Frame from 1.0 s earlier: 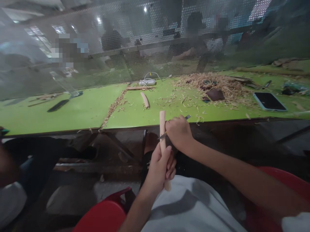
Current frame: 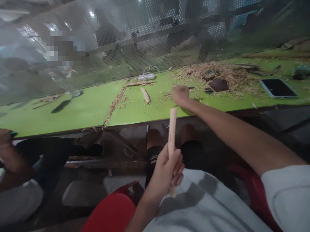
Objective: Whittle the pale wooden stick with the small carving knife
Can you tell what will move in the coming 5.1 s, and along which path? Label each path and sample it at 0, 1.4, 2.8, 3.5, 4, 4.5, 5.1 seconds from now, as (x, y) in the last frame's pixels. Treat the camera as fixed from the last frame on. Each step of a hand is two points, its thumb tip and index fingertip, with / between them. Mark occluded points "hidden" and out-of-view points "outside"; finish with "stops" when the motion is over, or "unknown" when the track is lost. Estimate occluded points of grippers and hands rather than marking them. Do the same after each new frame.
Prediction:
pale wooden stick: (171, 150) (174, 156) (162, 149) (159, 149) (187, 142) (169, 141) (162, 140)
small carving knife: (178, 92) (180, 99) (188, 103) (194, 145) (213, 110) (187, 131) (175, 138)
left hand: (176, 144)/(170, 153) (180, 149)/(175, 157) (171, 145)/(166, 155) (175, 145)/(172, 132) (188, 160)/(185, 161) (178, 150)/(171, 164) (173, 144)/(168, 157)
right hand: (175, 95)/(174, 97) (177, 102)/(177, 104) (180, 103)/(182, 108) (184, 134)/(187, 140) (195, 111)/(196, 114) (182, 128)/(183, 133) (174, 131)/(174, 135)

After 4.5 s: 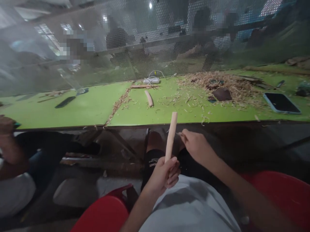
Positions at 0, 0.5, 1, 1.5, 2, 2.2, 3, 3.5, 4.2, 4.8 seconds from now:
pale wooden stick: (170, 147) (162, 145) (156, 143) (162, 150) (163, 147) (161, 146) (170, 159) (166, 152) (137, 118) (153, 96)
small carving knife: (188, 137) (175, 144) (168, 123) (191, 92) (174, 139) (171, 135) (183, 100) (189, 122) (171, 100) (171, 103)
left hand: (178, 157)/(169, 171) (173, 150)/(167, 163) (168, 147)/(158, 160) (172, 160)/(162, 171) (169, 154)/(162, 166) (169, 152)/(162, 162) (176, 166)/(163, 176) (174, 159)/(164, 168) (138, 127)/(133, 129) (151, 98)/(149, 102)
right hand: (183, 134)/(183, 139) (175, 137)/(175, 141) (167, 120)/(166, 122) (186, 92)/(187, 96) (171, 134)/(172, 139) (170, 129)/(170, 133) (182, 99)/(183, 102) (185, 122)/(186, 124) (170, 103)/(169, 104) (170, 105)/(170, 106)

